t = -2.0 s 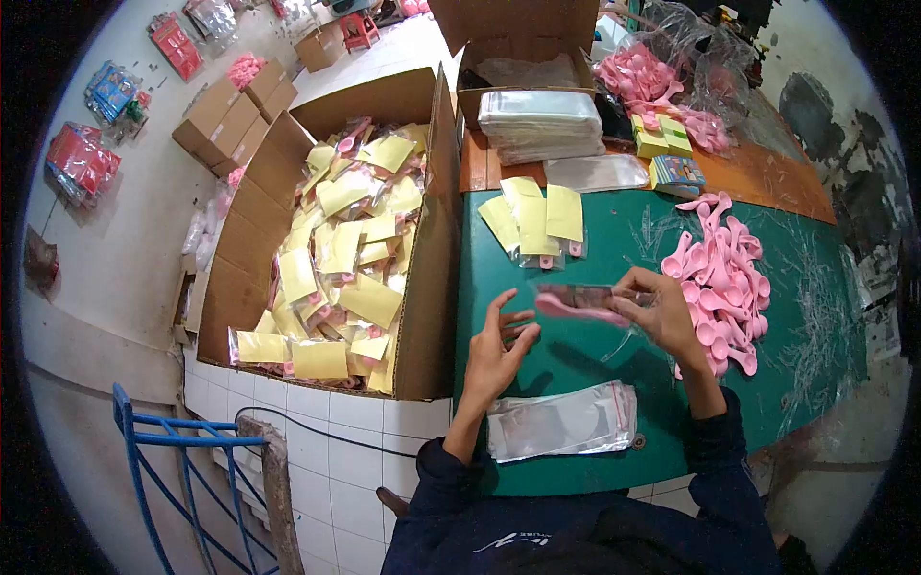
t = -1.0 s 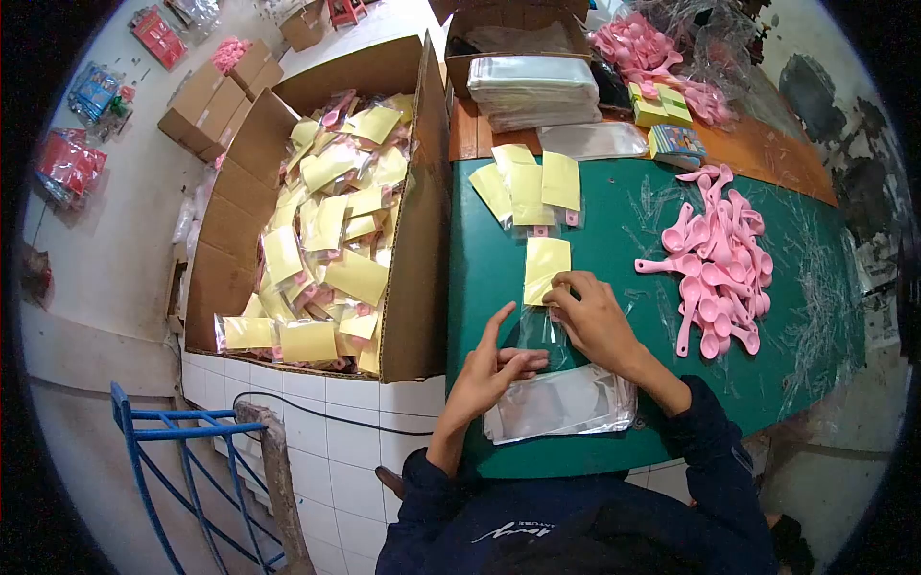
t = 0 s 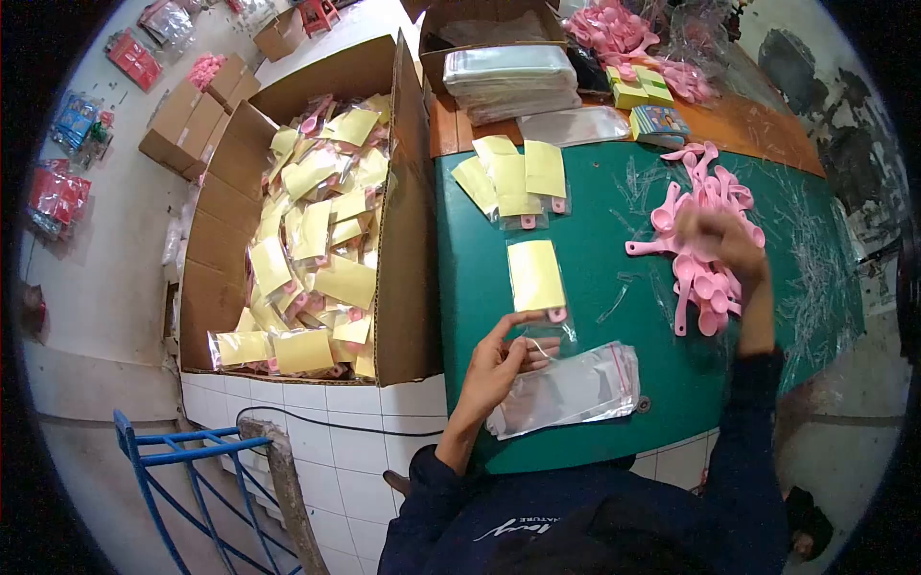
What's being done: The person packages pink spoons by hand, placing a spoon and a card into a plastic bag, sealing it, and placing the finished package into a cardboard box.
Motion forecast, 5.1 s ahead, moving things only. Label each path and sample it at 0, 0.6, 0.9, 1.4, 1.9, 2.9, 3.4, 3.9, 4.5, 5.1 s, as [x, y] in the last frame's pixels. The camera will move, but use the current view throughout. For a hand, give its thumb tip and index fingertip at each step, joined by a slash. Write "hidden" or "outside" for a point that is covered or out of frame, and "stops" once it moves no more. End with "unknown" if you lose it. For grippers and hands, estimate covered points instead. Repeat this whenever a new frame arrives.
bagged pink spoon with yellow card: [537, 287] [544, 288] [545, 288] [539, 283] [536, 284] [489, 173] stops
pink plastic spoon: [682, 292] [682, 292] [682, 292] [682, 292] [682, 292] [709, 281] [636, 339] [647, 322] [616, 334] [571, 300]
clear plastic bag: [566, 390] [566, 390] [566, 390] [566, 390] [566, 390] [576, 383] [578, 372] [568, 367] [578, 362] [572, 296]
left hand: [524, 338]/[534, 313] [522, 346]/[525, 319] [545, 339]/[534, 332] [541, 327]/[528, 317] [538, 328]/[524, 300] [587, 362]/[583, 348] [583, 358]/[589, 345] [571, 354]/[563, 333] [596, 335]/[602, 315] [545, 269]/[575, 270]
right hand: [690, 242]/[684, 232] [575, 325]/[579, 308] [583, 323]/[586, 312] [576, 296]/[580, 298] [572, 301]/[566, 283] [709, 279]/[707, 259] [657, 313]/[654, 303] [684, 291]/[685, 271] [639, 302]/[649, 274] [668, 115]/[678, 122]

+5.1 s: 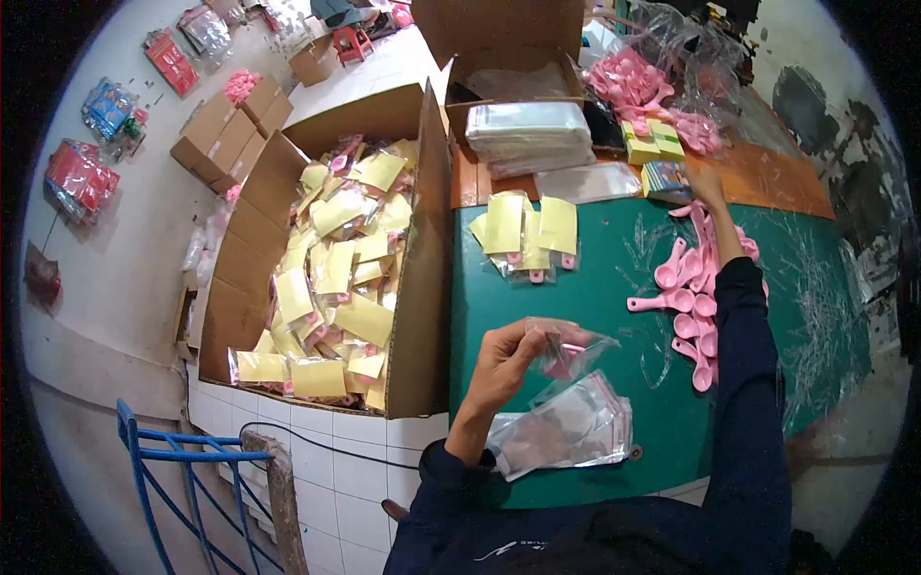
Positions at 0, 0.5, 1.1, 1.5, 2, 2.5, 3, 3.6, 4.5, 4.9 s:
pink plastic spoon: [564, 356] [552, 361] [554, 369] [555, 368] [551, 369] [549, 368] [551, 368] [579, 370] [576, 337] hidden
clear plastic bag: [567, 352] [556, 349] [557, 363] [558, 363] [557, 362] [556, 356] [557, 358] [578, 356] [563, 326] [559, 330]
picture card with yellow back: [666, 175] [671, 198] [634, 264] [633, 262] [611, 301] [600, 319] [599, 326] [578, 352] [562, 310] [560, 318]
left hand: [542, 328]/[571, 329] [543, 319]/[568, 319] [556, 322]/[578, 326] [560, 326]/[576, 330] [556, 322]/[573, 328] [551, 323]/[566, 329] [555, 329]/[566, 329] [551, 370]/[543, 313] [534, 361]/[511, 330] [524, 380]/[516, 350]
right hand: [678, 171]/[688, 177] [688, 180]/[684, 171] [679, 259]/[683, 242] [677, 258]/[679, 243] [652, 287]/[655, 274] [649, 301]/[645, 289] [640, 309]/[639, 300] [608, 354]/[616, 339] [586, 375]/[581, 333] [563, 386]/[562, 369]

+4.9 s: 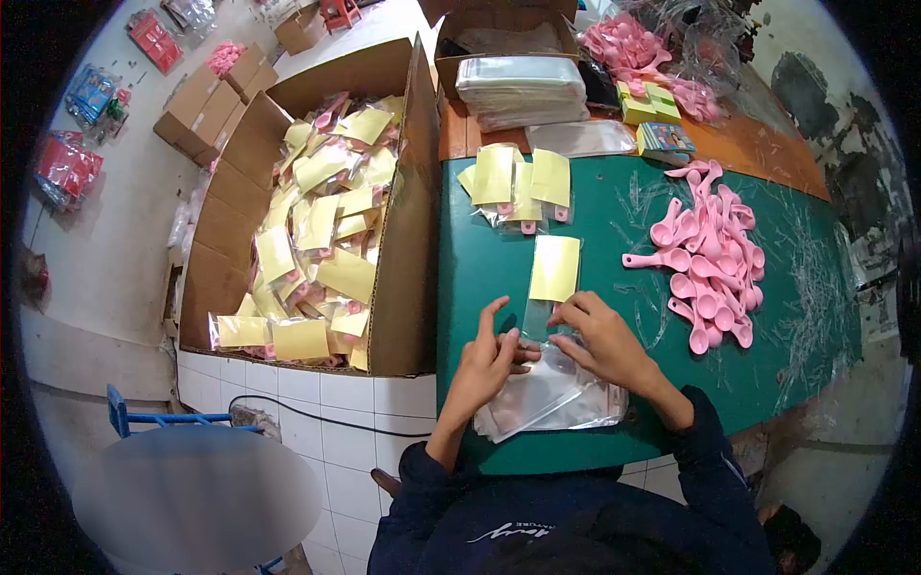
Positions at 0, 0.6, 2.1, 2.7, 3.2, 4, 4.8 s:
pink plastic spoon: hidden hidden [565, 328] [568, 315] [568, 315] [512, 278] [512, 278]
clear plastic bag: [553, 282] [555, 282] [550, 305] [546, 291] [546, 292] [494, 253] [494, 253]
picture card with yellow back: [554, 269] [557, 269] [547, 295] [544, 284] [543, 285] [490, 247] [490, 247]
clear plastic bag: [548, 397] [548, 397] [548, 397] [548, 397] [548, 397] hidden [576, 393]
left hand: [516, 334]/[507, 304] [520, 336]/[511, 302] [534, 356]/[527, 350] [547, 337]/[540, 335] [543, 323]/[532, 315] [639, 335]/[662, 285] [607, 392]/[618, 376]
right hand: [558, 341]/[557, 323] [539, 357]/[544, 343] [585, 345]/[589, 332] [584, 312]/[588, 315] [583, 305]/[588, 299] [532, 348]/[532, 336] [531, 350]/[522, 336]

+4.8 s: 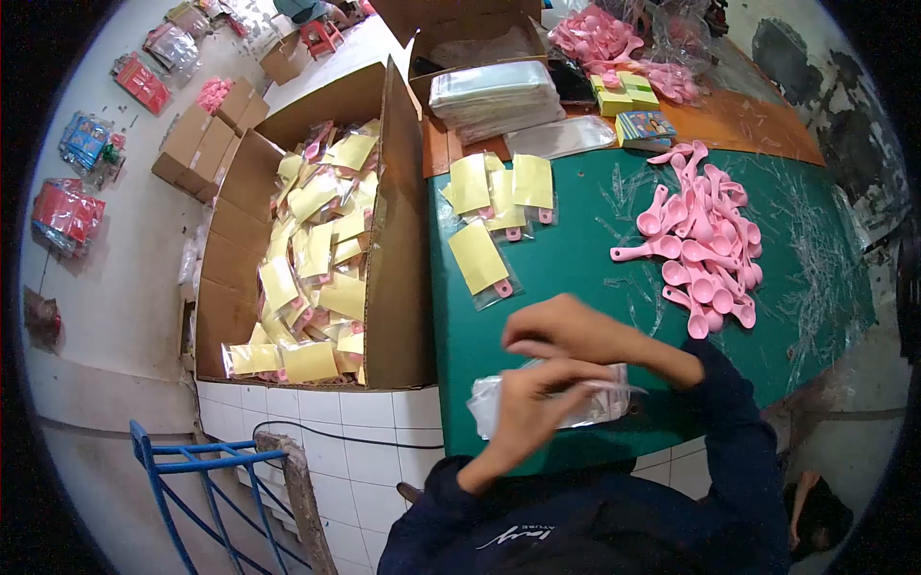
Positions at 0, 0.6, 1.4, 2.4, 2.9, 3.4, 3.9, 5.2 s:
pink plastic spoon: [648, 250] [648, 250] [653, 246] [580, 312] [562, 328] [536, 341] [494, 361] [538, 344]
clear plastic bag: [568, 391] [553, 383] [553, 390] [541, 371] [548, 359] [544, 345] [500, 350] [551, 328]
picture card with yellow back: [646, 125] [646, 125] [646, 125] [646, 125] [646, 125] [646, 125] [640, 124] [569, 308]
left hand: [595, 388]/[604, 372] [554, 364]/[546, 328] [558, 352]/[552, 346] [552, 333]/[555, 312] [545, 325]/[550, 307] [509, 331]/[516, 326] [472, 325]/[477, 309] [551, 306]/[552, 275]
right hand: [518, 353]/[509, 340] [749, 270]/[742, 263] [652, 250]/[656, 232] [590, 291]/[602, 264] [586, 305]/[570, 293] [697, 192]/[705, 183] [661, 109]/[670, 103] [601, 296]/[596, 278]

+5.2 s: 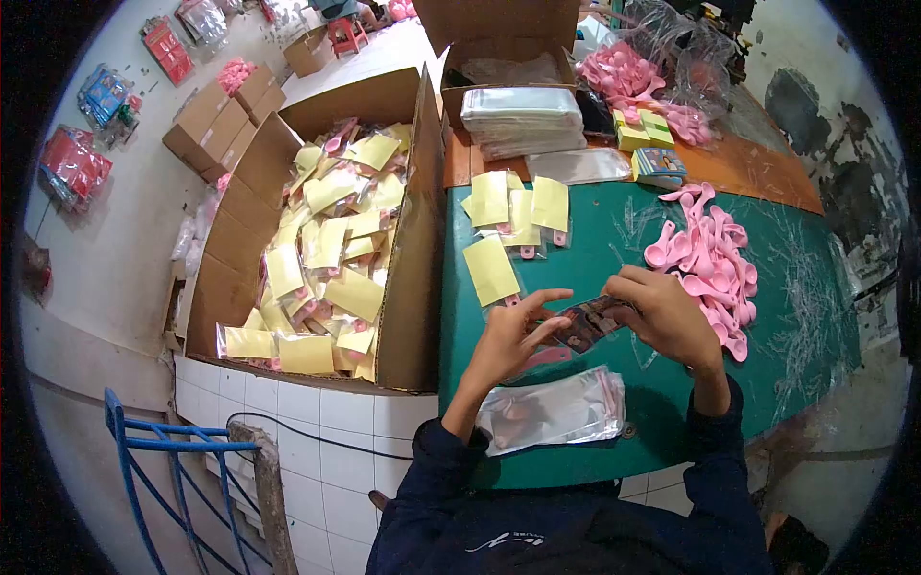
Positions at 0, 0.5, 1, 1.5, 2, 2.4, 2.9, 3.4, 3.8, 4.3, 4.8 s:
pink plastic spoon: [550, 356] [548, 357] [554, 357] [571, 307] [585, 306] hidden hidden hidden [564, 317] [576, 311] [582, 319]
clear plastic bag: [558, 345] [558, 346] [564, 343] [579, 296] [598, 290] [571, 280] [555, 288] [556, 291] [554, 292] [565, 290] [566, 293]
picture card with yellow back: [589, 322] [579, 325] [569, 333] [582, 288] [580, 284] [559, 269] [553, 280] [556, 283] [553, 284] [572, 277] [569, 287]
left hand: [565, 322]/[568, 293] [562, 316]/[560, 308] [572, 330]/[569, 299] [541, 313]/[532, 271] [537, 306]/[539, 289] [538, 311]/[519, 283] [532, 334]/[521, 291] [535, 332]/[521, 288] [536, 325]/[559, 317] [548, 326]/[565, 316] [556, 337]/[552, 325]
right hand: [615, 315]/[613, 298] [608, 323]/[608, 303] [585, 341]/[589, 317] [622, 296]/[627, 286] [616, 283]/[627, 279] [589, 312]/[584, 281] [545, 350]/[549, 333] [548, 360]/[551, 347] [731, 222]/[734, 215] [597, 331]/[599, 320] [594, 334]/[597, 327]

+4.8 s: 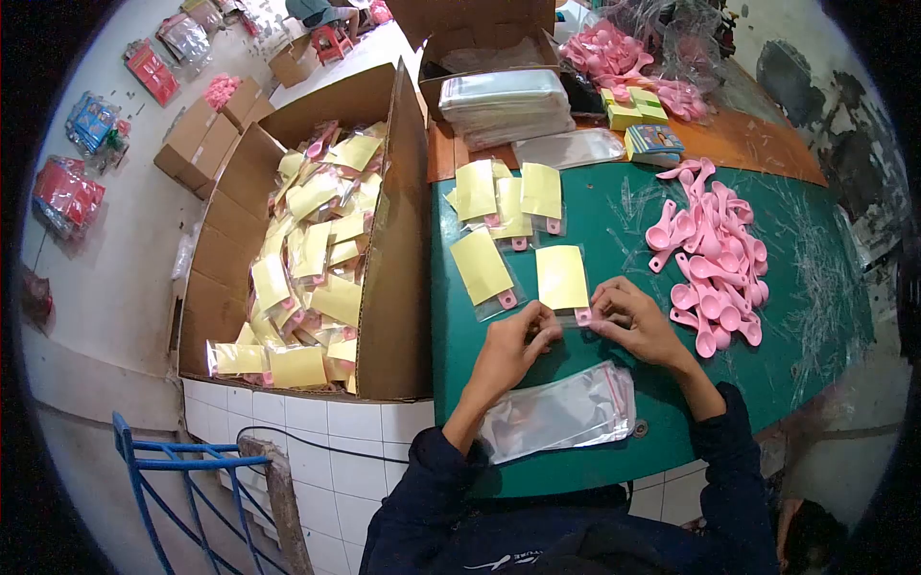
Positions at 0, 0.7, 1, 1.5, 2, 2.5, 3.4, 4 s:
bagged pink spoon with yellow card: [476, 194] [476, 194] [476, 194] [476, 194] [476, 194] [480, 208] [314, 127] hidden
bunch of bagged spoons with yellow cards: [515, 204] [515, 204] [515, 204] [515, 204] [515, 204] [488, 209] [317, 133] hidden
clear plastic bag: [484, 272] [484, 272] [484, 272] [483, 268] [528, 189] [497, 206] [322, 129] hidden
picture card with yellow back: [481, 266] [481, 266] [481, 266] [478, 263] [524, 182] [489, 193] [318, 118] hidden
pink plastic spoon: [581, 312] [580, 313] [580, 314] [536, 297] hidden hidden hidden hidden
clear plastic bag: [563, 285] [560, 286] [560, 286] [511, 266] [531, 188] [490, 208] [315, 128] hidden
picture card with yellow back: [561, 277] [558, 279] [557, 279] [507, 258] [529, 180] [480, 195] [310, 117] hidden
left hand: [555, 334]/[550, 320] [551, 319]/[537, 310] [548, 324]/[541, 292] [453, 280]/[442, 266] [436, 203]/[422, 199] [468, 220]/[468, 211] [439, 218]/[455, 209] [472, 212]/[478, 212]
right hand: [595, 328]/[598, 319] [591, 304]/[596, 302] [588, 309]/[584, 285] [536, 284]/[540, 276] [539, 186]/[538, 194] [481, 198]/[486, 189] [307, 84]/[353, 72] [694, 245]/[688, 243]

